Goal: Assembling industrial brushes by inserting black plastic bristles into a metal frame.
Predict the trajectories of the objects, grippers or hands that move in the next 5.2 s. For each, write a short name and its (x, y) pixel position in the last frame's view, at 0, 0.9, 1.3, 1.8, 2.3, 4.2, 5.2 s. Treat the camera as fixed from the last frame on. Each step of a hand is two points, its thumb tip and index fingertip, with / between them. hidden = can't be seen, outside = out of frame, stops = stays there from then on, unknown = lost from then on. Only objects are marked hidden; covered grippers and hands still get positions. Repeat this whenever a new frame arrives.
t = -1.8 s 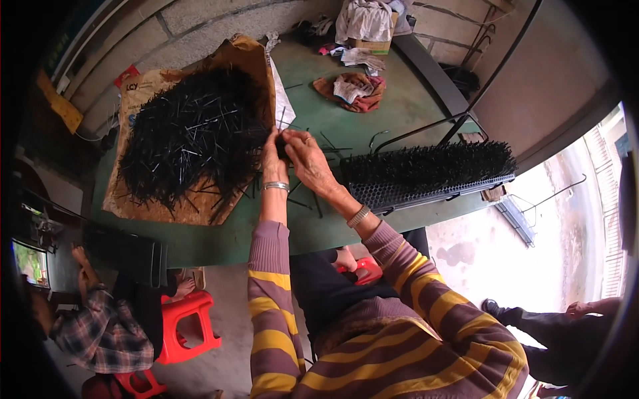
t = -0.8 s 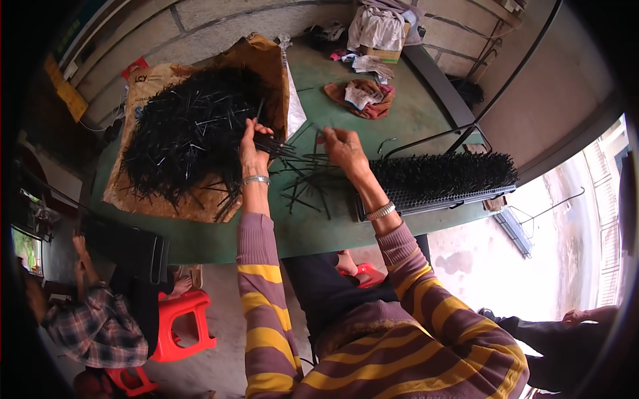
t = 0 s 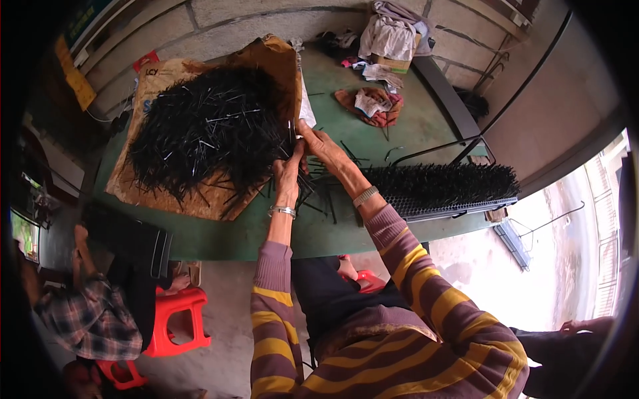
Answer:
bundle of black plastic bristles: (292, 150) (287, 168) (274, 137) (233, 169) (266, 162) (317, 156) (305, 142)
left hand: (303, 143)/(302, 149) (299, 168)/(295, 168) (288, 143)/(283, 158) (223, 161)/(224, 173) (257, 153)/(268, 154) (334, 164)/(327, 163) (314, 135)/(315, 132)
right hand: (296, 127)/(293, 143) (289, 120)/(287, 124) (317, 193)/(332, 170) (247, 173)/(263, 167) (262, 163)/(279, 165) (313, 131)/(317, 129) (317, 120)/(320, 131)

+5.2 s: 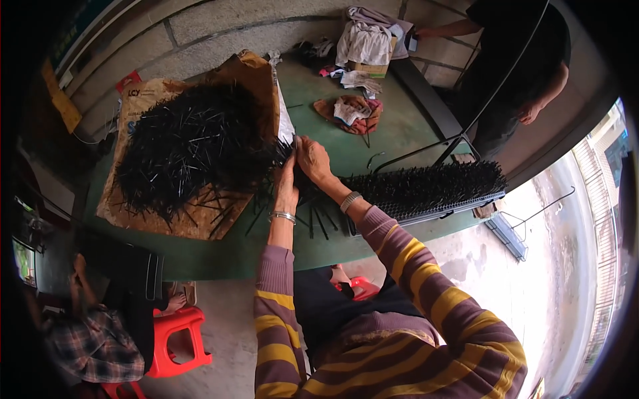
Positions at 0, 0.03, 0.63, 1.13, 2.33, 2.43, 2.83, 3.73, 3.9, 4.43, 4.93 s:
bundle of black plastic bristles: (287, 157) (287, 157) (276, 178) (268, 186) (294, 208) (296, 212) (298, 221) (350, 243) (344, 245) (339, 254) (342, 257)
left hand: (294, 149)/(295, 146) (295, 148)/(295, 146) (277, 158)/(276, 160) (280, 176)/(276, 175) (297, 205)/(304, 200) (294, 204)/(303, 201) (302, 216)/(300, 207) (366, 242)/(367, 240) (361, 242)/(362, 238) (350, 246)/(353, 245) (357, 253)/(358, 259)
right hand: (296, 134)/(300, 144) (298, 135)/(301, 146) (300, 162)/(297, 159) (297, 182)/(299, 174) (291, 200)/(291, 203) (292, 202)/(290, 203) (305, 205)/(304, 192) (378, 220)/(380, 220) (377, 219)/(379, 219) (382, 201)/(383, 198) (371, 186)/(374, 182)

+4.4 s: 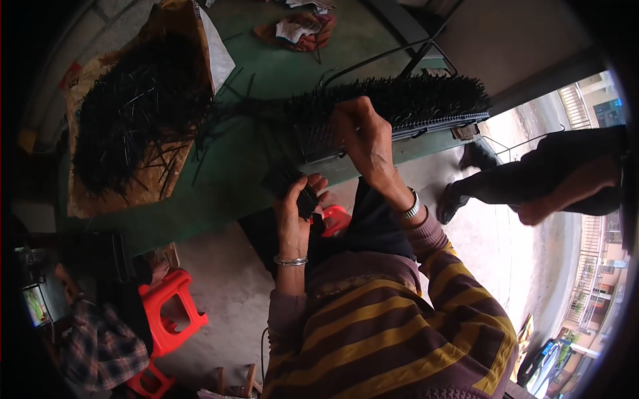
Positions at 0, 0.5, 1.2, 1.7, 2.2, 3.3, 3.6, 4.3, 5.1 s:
left hand: (303, 176)/(308, 174) (311, 184)/(314, 191) (319, 182)/(321, 187) (310, 176)/(313, 175) (311, 178)/(316, 184) (320, 181)/(324, 180) (324, 182)/(324, 179) (316, 183)/(317, 178) (317, 181)/(320, 187)
right hand: (333, 119)/(334, 115) (318, 102)/(321, 97) (312, 139)/(314, 134) (331, 103)/(331, 99) (322, 109)/(319, 105) (319, 159)/(318, 158) (325, 158)/(323, 158) (327, 108)/(325, 106) (312, 117)/(308, 113)

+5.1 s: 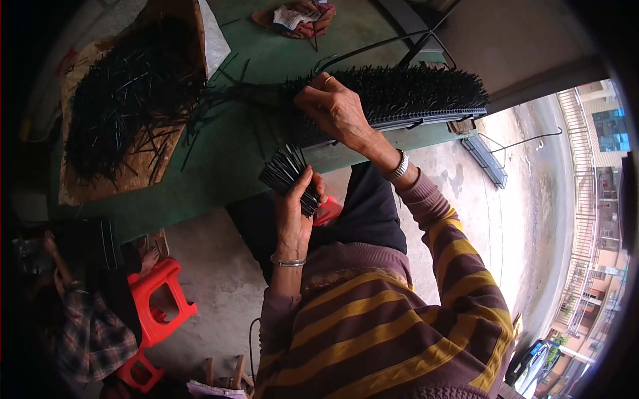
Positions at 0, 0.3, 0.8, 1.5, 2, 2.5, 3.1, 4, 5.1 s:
bundle of black plastic bristles: (289, 177) (289, 176) (292, 177) (290, 177) (299, 176) (298, 175) (301, 173) (308, 170) (307, 170)
left hand: (308, 167)/(311, 174) (311, 169)/(313, 174) (309, 168)/(313, 173) (309, 169)/(313, 175) (314, 166)/(319, 171) (311, 163)/(319, 168) (322, 164)/(325, 168) (326, 157)/(329, 164) (324, 157)/(330, 159)
right hand: (306, 103)/(302, 98) (305, 105)/(298, 96) (302, 107)/(299, 90) (307, 118)/(293, 101) (320, 147)/(318, 146) (326, 97)/(325, 90) (323, 128)/(320, 117) (329, 87)/(331, 84) (325, 143)/(327, 147)

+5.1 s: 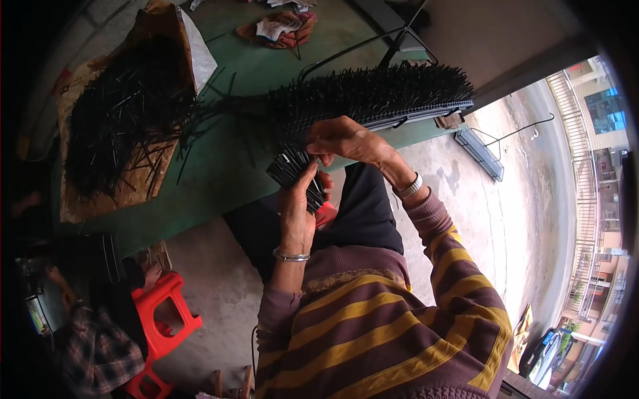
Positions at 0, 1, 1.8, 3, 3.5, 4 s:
bundle of black plastic bristles: (295, 176) (294, 170) (305, 171) stops
left hand: (310, 162)/(317, 163) (314, 159)/(317, 157) (318, 158)/(323, 158) (321, 157)/(325, 158) (323, 155)/(326, 157) (322, 152)/(325, 153)
right hand: (310, 147)/(313, 151) (324, 131)/(320, 134) (323, 92)/(320, 89) (317, 139)/(316, 135) (327, 132)/(325, 134) (335, 89)/(332, 89)

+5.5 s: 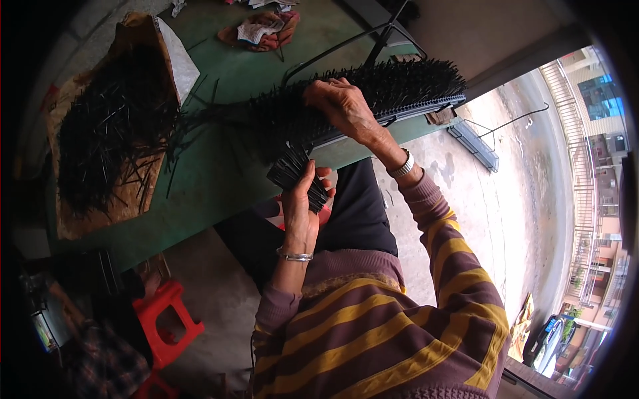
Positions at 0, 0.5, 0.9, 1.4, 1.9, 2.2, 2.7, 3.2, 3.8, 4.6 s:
single black plastic bristle: hidden hidden hidden hidden (323, 147) (329, 106) hidden hidden hidden hidden
left hand: (308, 162)/(314, 163) (312, 162)/(315, 162) (311, 164)/(315, 164) (310, 165)/(314, 167) (309, 164)/(311, 160) (309, 163)/(315, 166) (314, 165)/(317, 167) (313, 159)/(317, 159) (316, 164)/(319, 170) (316, 161)/(319, 175)
right hand: (311, 103)/(311, 100) (306, 110)/(303, 106) (305, 107)/(299, 99) (304, 111)/(301, 100) (329, 124)/(325, 119) (327, 92)/(327, 89) (318, 145)/(318, 140) (336, 95)/(339, 91) (326, 107)/(330, 104) (334, 102)/(337, 101)

